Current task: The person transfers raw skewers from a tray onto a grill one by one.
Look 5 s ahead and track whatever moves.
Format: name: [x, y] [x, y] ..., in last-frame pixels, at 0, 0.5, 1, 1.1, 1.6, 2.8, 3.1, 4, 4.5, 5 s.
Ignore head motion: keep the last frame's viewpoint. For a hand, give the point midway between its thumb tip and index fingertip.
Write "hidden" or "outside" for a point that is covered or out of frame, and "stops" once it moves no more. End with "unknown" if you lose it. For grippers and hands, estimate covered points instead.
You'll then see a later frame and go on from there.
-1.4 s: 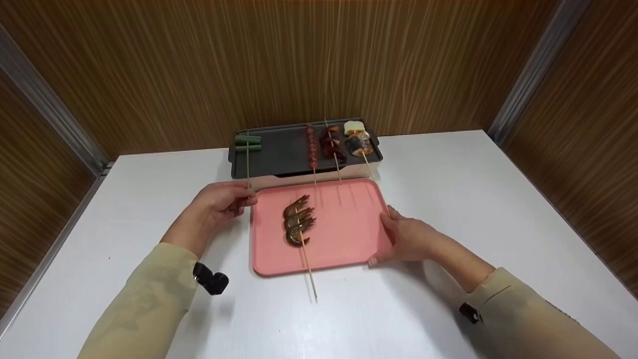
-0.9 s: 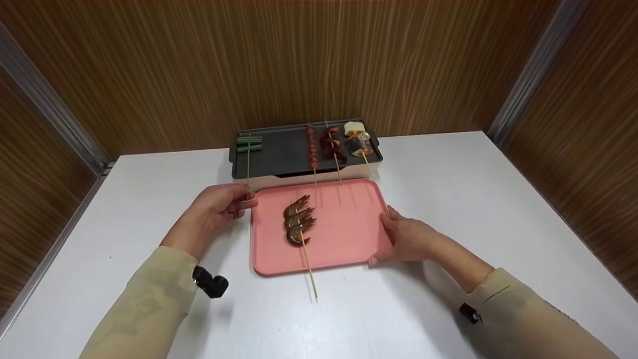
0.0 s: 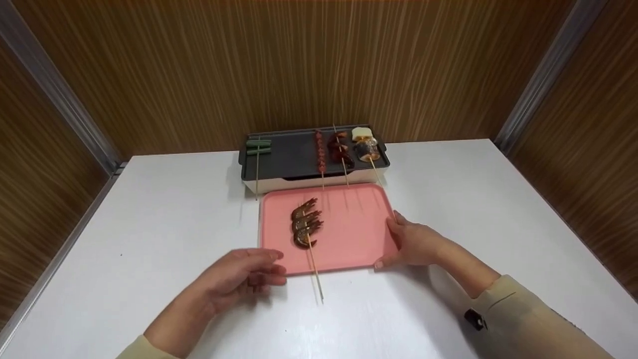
raw shrimp skewer: [306, 225] [306, 225] [306, 225] [306, 225] [306, 225] [304, 224] [302, 224] [289, 199] [291, 181] [294, 161]
left hand: [285, 252] [309, 270] [317, 267] [318, 267] [321, 268] [319, 268] [317, 270] [304, 252] [305, 234] [308, 207]

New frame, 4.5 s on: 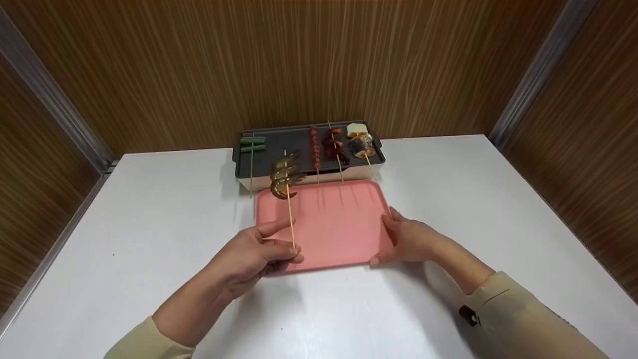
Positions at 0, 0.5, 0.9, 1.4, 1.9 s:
raw shrimp skewer: [286, 178] [288, 158] [288, 144] [284, 141] hidden
left hand: [301, 232] [303, 204] [303, 183] [301, 175] unknown

